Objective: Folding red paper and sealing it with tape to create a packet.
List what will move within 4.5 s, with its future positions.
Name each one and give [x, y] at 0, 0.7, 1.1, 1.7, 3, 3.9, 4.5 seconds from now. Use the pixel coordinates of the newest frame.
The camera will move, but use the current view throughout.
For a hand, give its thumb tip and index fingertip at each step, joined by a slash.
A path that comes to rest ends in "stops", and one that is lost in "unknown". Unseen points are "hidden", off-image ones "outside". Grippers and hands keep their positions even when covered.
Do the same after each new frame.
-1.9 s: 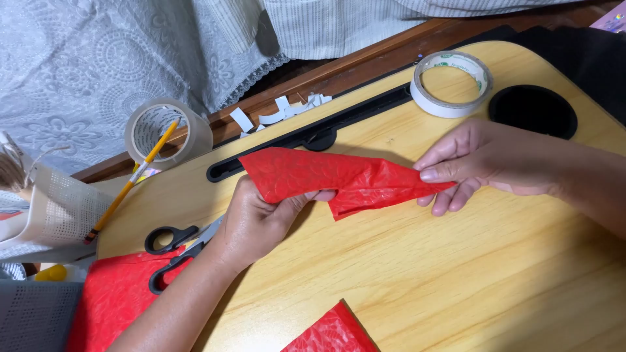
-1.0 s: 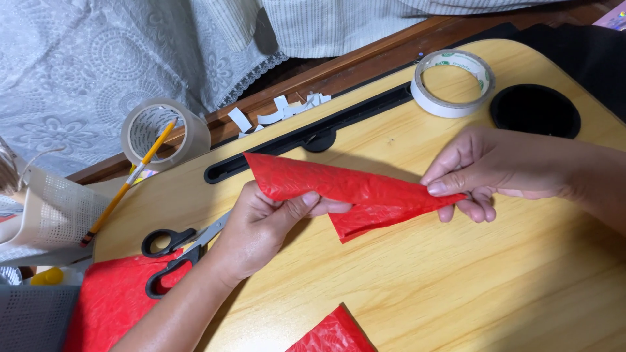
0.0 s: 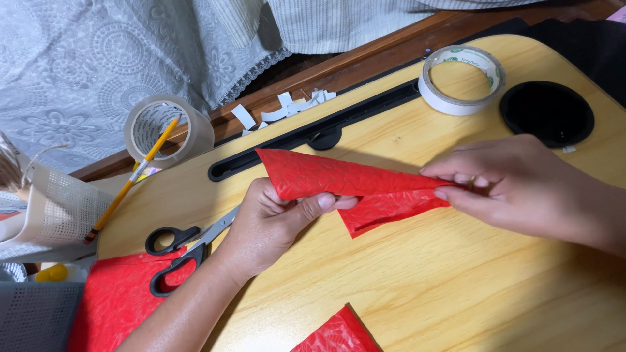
left hand: [334, 199]/[351, 192] [333, 201]/[348, 191] [334, 202]/[351, 194] [336, 207]/[350, 188] [339, 214]/[343, 194] [342, 218]/[341, 192] [340, 208]/[347, 188]
right hand: [443, 195]/[427, 173] [457, 164]/[440, 162] [459, 159]/[440, 156] [465, 152]/[443, 151] [463, 156]/[448, 155] [460, 186]/[450, 182] [455, 173]/[457, 180]

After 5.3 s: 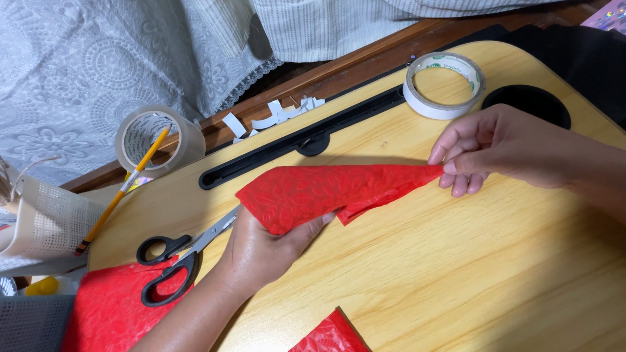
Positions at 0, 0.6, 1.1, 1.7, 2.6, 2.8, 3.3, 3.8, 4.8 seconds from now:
red paper cone: [328, 192] [335, 201] [342, 206] [339, 206] [343, 205] [336, 192] [318, 183] [329, 189] [334, 199]
left hand: [330, 213]/[330, 191] [327, 235]/[322, 227] [320, 228]/[327, 223] [320, 235]/[329, 221] [322, 240]/[325, 221] [328, 226]/[333, 217] [280, 180]/[298, 175] [329, 216]/[325, 191] [267, 169]/[246, 136]
right hand: [447, 170]/[431, 169] [451, 167]/[448, 171] [461, 181]/[463, 188] [455, 172]/[440, 157] [397, 320]/[354, 216] [402, 231]/[399, 129] [431, 185]/[407, 139] [398, 198]/[387, 170] [402, 230]/[399, 221]

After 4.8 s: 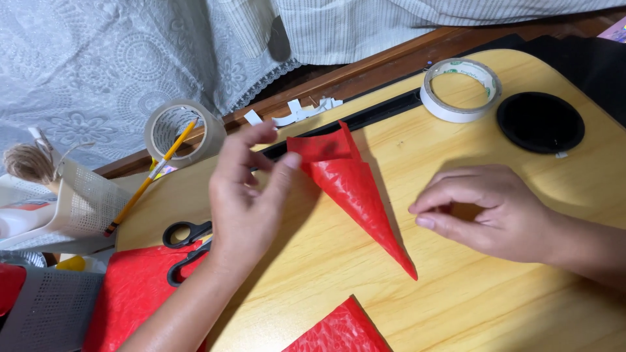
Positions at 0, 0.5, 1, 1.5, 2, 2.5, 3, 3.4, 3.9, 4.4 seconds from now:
red paper cone: [352, 191] [370, 195] [375, 198] [371, 198] [370, 199] [379, 203] [384, 208] [358, 170] [348, 138] [404, 183]
left hand: [293, 159]/[274, 128] [326, 192]/[345, 179] [386, 289]/[404, 218] [366, 249]/[367, 179] [365, 247]/[365, 180] [364, 248]/[359, 161] [360, 217]/[352, 163] [340, 192]/[338, 187] [349, 198]/[363, 210] [359, 199]/[353, 189]
right hand: [416, 221]/[414, 213] [426, 245]/[397, 227] [418, 311]/[388, 260] [423, 314]/[388, 266] [445, 291]/[386, 259] [471, 301]/[423, 298] [413, 241]/[399, 171] [405, 267]/[404, 148] [363, 215]/[376, 196] [304, 152]/[335, 147]

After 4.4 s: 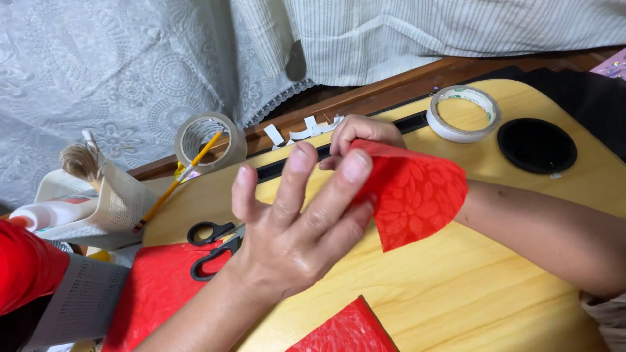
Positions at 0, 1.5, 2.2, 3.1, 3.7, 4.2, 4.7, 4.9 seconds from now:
red paper cone: [409, 194] [388, 218] [393, 215] [263, 125] [258, 131] [259, 127] [312, 152] [307, 148]
left hand: [371, 204]/[365, 196] [330, 196]/[360, 190] [338, 193]/[360, 189] [260, 143]/[257, 132] [259, 146]/[257, 132] [265, 146]/[263, 128] [307, 175]/[305, 170] [306, 173]/[309, 166]
right hand: [321, 165]/[349, 161] [339, 156]/[338, 143] [339, 155]/[346, 154] [331, 169]/[333, 131] [327, 200]/[318, 185] [325, 187]/[314, 174] [344, 142]/[318, 183] [329, 171]/[324, 184]

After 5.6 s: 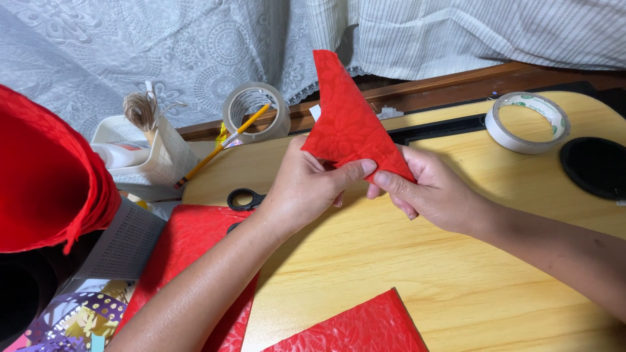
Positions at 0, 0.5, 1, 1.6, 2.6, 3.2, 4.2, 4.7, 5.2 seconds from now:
red paper cone: [350, 132] [356, 134] [352, 132] [358, 129] hidden [49, 155] [96, 186] stops
red paper sheet with folded edge: [360, 329] [360, 329] [360, 329] [360, 329] [360, 329] [360, 329] [371, 312] [421, 195] [403, 244]
left hand: [374, 165]/[369, 166] [375, 157]/[384, 167] [380, 181]/[382, 173] [391, 172]/[385, 175] outside [69, 230]/[52, 248] [414, 239]/[404, 253] [339, 150]/[339, 162] [351, 160]/[350, 173]
right hand: [378, 172]/[376, 175] [379, 166]/[379, 183] [367, 194]/[376, 183] [380, 168]/[380, 189] [380, 179]/[364, 174] [368, 188]/[351, 178] [394, 147]/[373, 143] [430, 117]/[396, 123] [396, 173]/[391, 177]

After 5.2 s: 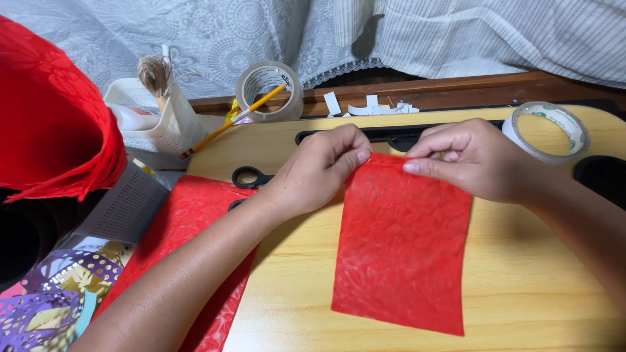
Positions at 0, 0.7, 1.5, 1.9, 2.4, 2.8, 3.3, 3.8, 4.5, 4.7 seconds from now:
red paper sheet with folded edge: [403, 242] [408, 151] [394, 177] [401, 173] [411, 163] [402, 166] [406, 165] [460, 273] [442, 212] [444, 212]
left hand: [364, 150]/[362, 163] [345, 131]/[347, 120] [345, 134]/[322, 147] [344, 139]/[341, 127] [342, 139]/[340, 121] [342, 138]/[341, 124] [342, 138]/[340, 131] [394, 186]/[402, 164] [385, 184]/[380, 180] [386, 184]/[381, 182]
right hand: [408, 169]/[402, 173] [495, 156]/[501, 173] [481, 199]/[483, 210] [485, 197]/[481, 198] [488, 192]/[490, 197] [486, 196]/[483, 195] [491, 187]/[490, 188] [516, 202]/[506, 199] [470, 203]/[458, 174] [471, 202]/[458, 174]

